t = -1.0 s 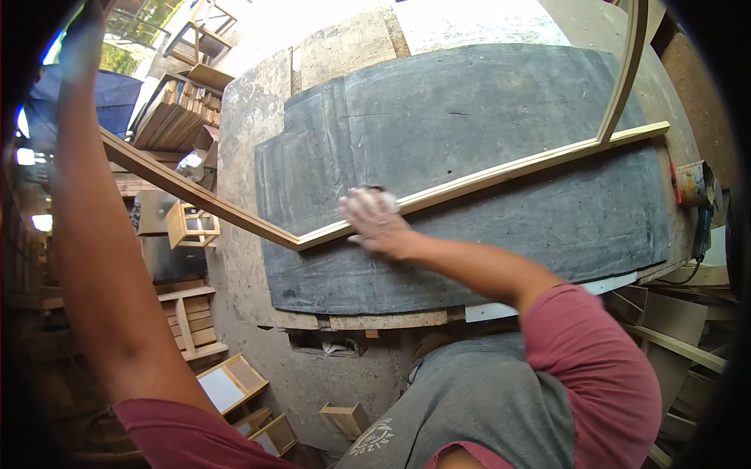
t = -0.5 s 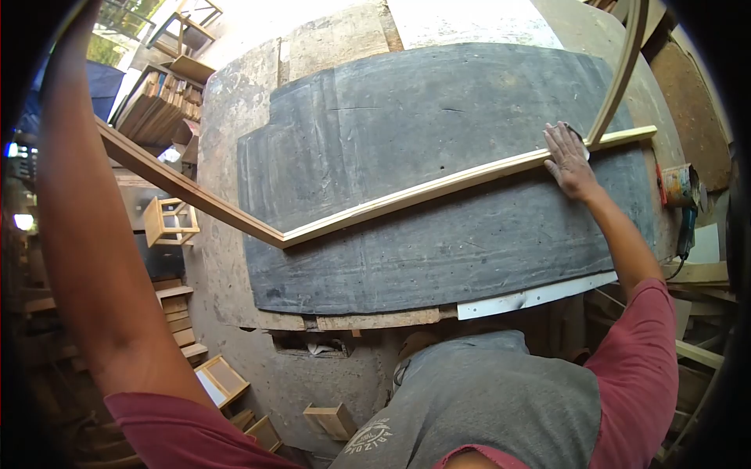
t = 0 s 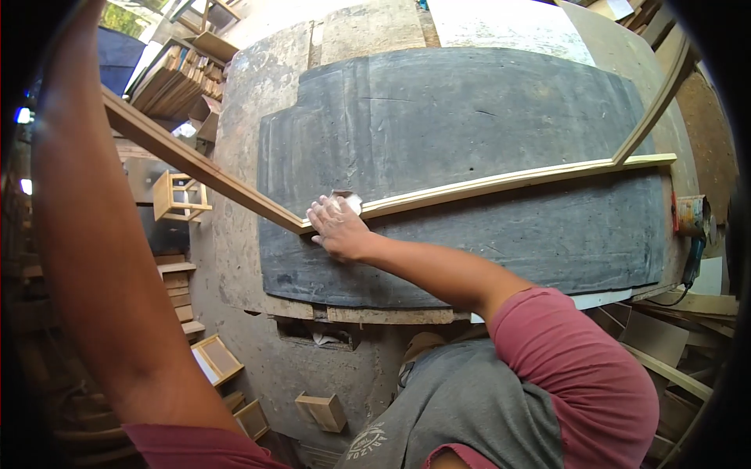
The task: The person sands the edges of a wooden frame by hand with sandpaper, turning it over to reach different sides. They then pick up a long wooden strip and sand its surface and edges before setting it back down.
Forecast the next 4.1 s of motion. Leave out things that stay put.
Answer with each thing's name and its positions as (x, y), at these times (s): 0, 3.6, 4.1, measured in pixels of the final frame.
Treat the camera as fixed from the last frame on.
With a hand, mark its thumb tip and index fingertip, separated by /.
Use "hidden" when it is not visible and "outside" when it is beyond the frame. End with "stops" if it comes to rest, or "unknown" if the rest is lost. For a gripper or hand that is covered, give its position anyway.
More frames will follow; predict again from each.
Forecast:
wooden frame: (469, 189) hidden (536, 184)
sandpaper piece: (346, 203) hidden (576, 173)

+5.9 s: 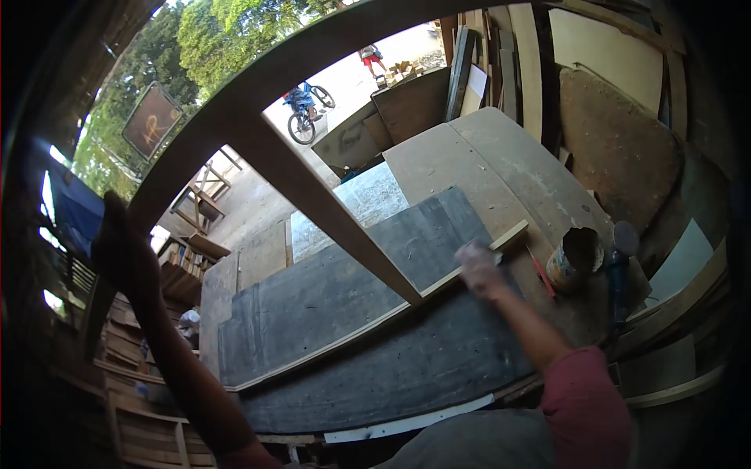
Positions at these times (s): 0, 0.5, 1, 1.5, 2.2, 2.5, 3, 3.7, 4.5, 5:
wooden frame: (370, 327) (373, 310) (382, 316) (381, 322) stops
sandpaper piece: (476, 252) (520, 226) (516, 225) (514, 230) (460, 268) (516, 228) (479, 253) (501, 238) (445, 278) (452, 279)
left hand: (112, 195)/(124, 209) (109, 192)/(130, 219) (111, 188)/(128, 215) (113, 192)/(117, 201) (117, 193)/(118, 193) (113, 201)/(110, 195) (114, 200)/(107, 184) (113, 218)/(102, 190) (99, 210)/(124, 224) (104, 204)/(123, 214)
right hand: (464, 265)/(462, 256) (506, 232)/(508, 220) (494, 236)/(497, 222) (494, 232)/(504, 219) (451, 280)/(451, 263) (494, 237)/(502, 223) (462, 262)/(465, 250) (490, 246)/(488, 237) (429, 301)/(424, 292) (432, 294)/(429, 288)

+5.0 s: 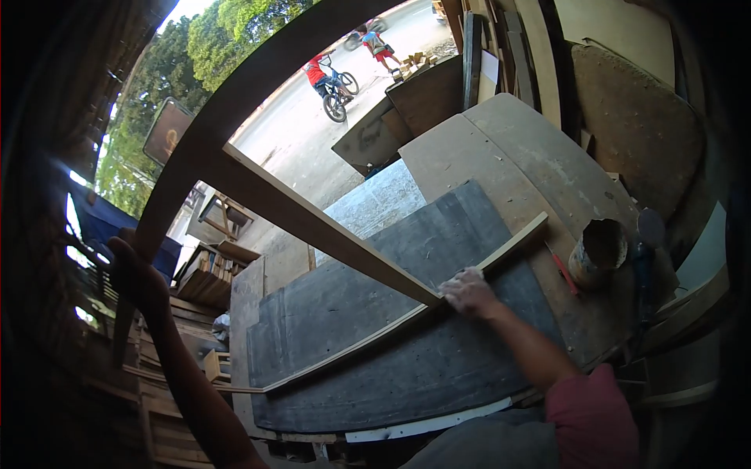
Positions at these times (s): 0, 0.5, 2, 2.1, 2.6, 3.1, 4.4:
sandpaper piece: (468, 279) (476, 267) (468, 269) (509, 236) (485, 265) (469, 281) (509, 255)
left hand: (114, 238)/(136, 241) (116, 236)/(136, 243) (120, 226)/(142, 233) (120, 227)/(141, 233) (127, 214)/(145, 229) (127, 216)/(144, 233) (124, 219)/(139, 225)
right hand: (448, 296)/(445, 290) (465, 277)/(468, 267) (465, 287)/(462, 270) (488, 256)/(489, 241) (469, 285)/(465, 269) (448, 310)/(441, 293) (483, 268)/(485, 251)

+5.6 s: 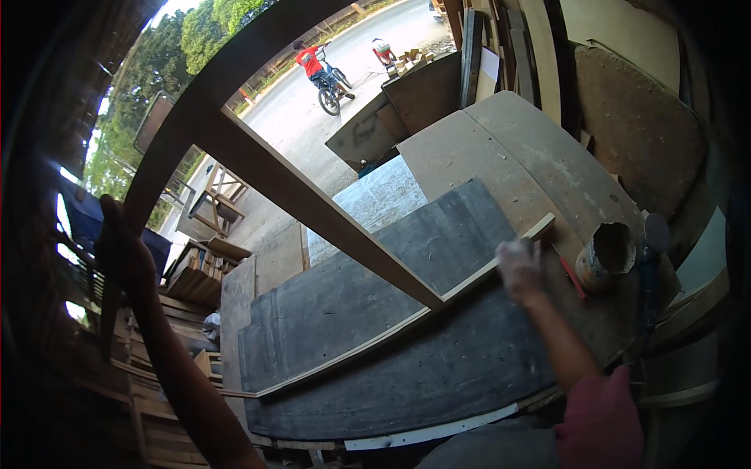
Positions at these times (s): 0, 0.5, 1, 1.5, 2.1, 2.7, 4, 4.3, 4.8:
sandpaper piece: (518, 251) (535, 234) (525, 238) (507, 250) (473, 278) (500, 264) (510, 249) (539, 217) (530, 234)
left hand: (112, 200)/(117, 203) (110, 201)/(118, 206) (112, 217)/(100, 207) (109, 220)/(99, 204) (122, 195)/(116, 189) (131, 181)/(132, 177) (131, 191)/(132, 157) (131, 191)/(129, 158) (119, 204)/(115, 178)
right hand: (501, 264)/(501, 248) (518, 244)/(520, 226) (502, 249)/(508, 227) (485, 258)/(492, 238) (467, 289)/(466, 268) (485, 277)/(482, 260) (493, 248)/(502, 234) (520, 212)/(531, 203) (513, 238)/(514, 237)

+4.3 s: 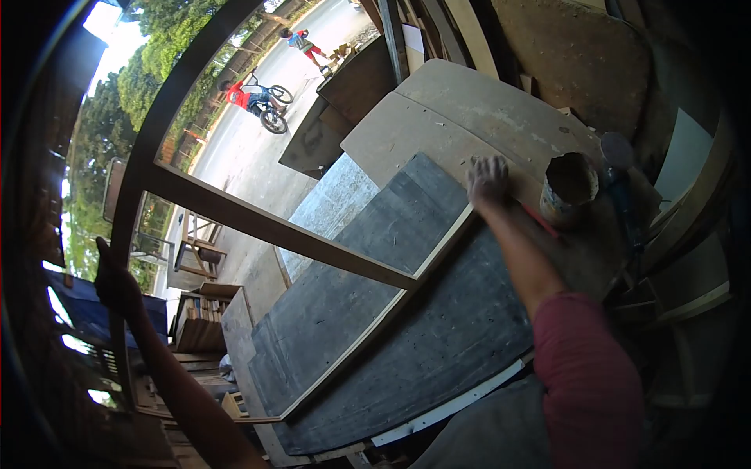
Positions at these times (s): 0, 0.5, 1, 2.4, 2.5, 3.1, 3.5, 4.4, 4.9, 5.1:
wooden frame: (374, 326) (367, 331) (325, 374) (281, 440) (280, 441) (278, 439) (276, 437) (273, 444) (282, 439) (290, 433)
sandpaper piece: (488, 171) (482, 190) (496, 147) hidden hidden hidden hidden hidden hidden hidden
left hand: (107, 264)/(96, 236) (100, 279)/(90, 257) (92, 291)/(91, 285) (102, 388)/(124, 395) (104, 391)/(124, 399) (105, 394)/(125, 401) (103, 394)/(123, 399) (106, 406)/(126, 409) (104, 395)/(121, 399) (104, 390)/(118, 392)
right hand: (467, 173)/(476, 161) (465, 200)/(468, 198) (492, 134)/(489, 132) outside outside outside outside outside (113, 173)/(113, 158) (111, 284)/(106, 255)

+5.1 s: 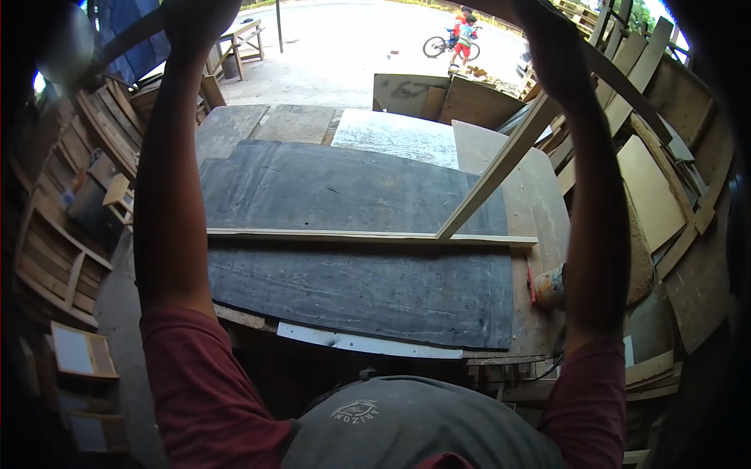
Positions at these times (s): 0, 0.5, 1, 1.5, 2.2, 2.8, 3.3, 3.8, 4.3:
wooden frame: (343, 236) (329, 232) (335, 229) (337, 229) (351, 223) (350, 229) (349, 232) (368, 230) (376, 240)
sandpaper piece: hidden (673, 131) (673, 135) (675, 139) (671, 129) (677, 140) (680, 144) (675, 135) (642, 90)
left hand: outside outside outside outside outside outside/(187, 1) outside outside (166, 17)/outside
right hand: (520, 17)/(516, 5) (669, 130)/(669, 111) (682, 145)/(682, 130) (686, 162)/(685, 137) (678, 147)/(682, 129) (685, 159)/(688, 135) (684, 161)/(687, 140) (680, 157)/(683, 133) (630, 97)/(627, 78)

